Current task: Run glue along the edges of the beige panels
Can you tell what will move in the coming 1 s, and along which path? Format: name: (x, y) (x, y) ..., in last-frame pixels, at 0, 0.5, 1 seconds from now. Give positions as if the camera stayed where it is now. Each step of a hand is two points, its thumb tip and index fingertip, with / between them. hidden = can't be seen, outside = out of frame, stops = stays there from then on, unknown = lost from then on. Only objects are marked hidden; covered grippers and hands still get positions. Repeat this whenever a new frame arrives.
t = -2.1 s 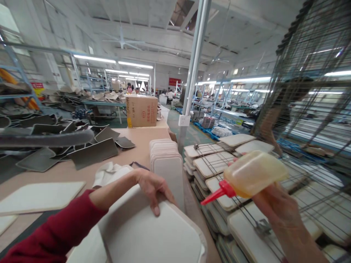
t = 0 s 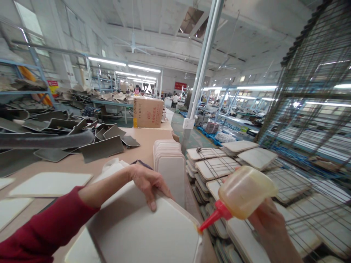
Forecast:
glue squeeze bottle with red nozzle: (244, 194) (250, 195) (256, 196)
beige rounded panel: (141, 230) (139, 225) (139, 223)
left hand: (149, 219)/(176, 209) (148, 214)/(172, 203) (148, 211)/(170, 200)

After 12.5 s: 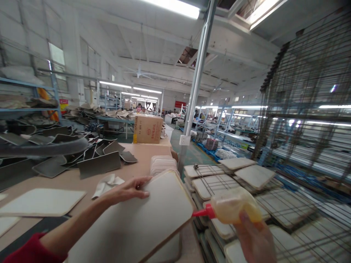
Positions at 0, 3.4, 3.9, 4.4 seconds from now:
glue squeeze bottle with red nozzle: (233, 207) (200, 209) (194, 210) (190, 216)
beige rounded panel: (140, 223) (93, 220) (83, 221) (80, 220)
left hand: (150, 195)/(160, 183) (115, 195)/(117, 198) (110, 196)/(113, 201) (107, 195)/(114, 200)
right hand: (241, 210)/(242, 201) (203, 215)/(212, 201) (195, 217)/(203, 202) (191, 224)/(196, 215)

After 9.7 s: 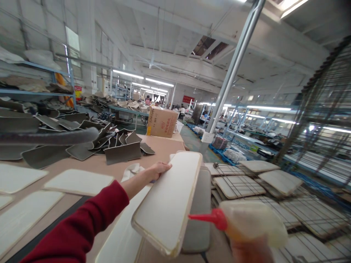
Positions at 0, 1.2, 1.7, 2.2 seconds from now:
glue squeeze bottle with red nozzle: (250, 223) (241, 217) (219, 230) (215, 218)
left hand: (177, 167)/(173, 170) (174, 178)/(178, 174) (173, 177)/(178, 172) (175, 180)/(181, 176)
right hand: (248, 223)/(242, 209) (251, 218)/(253, 210) (235, 228)/(241, 215) (226, 221)/(231, 208)

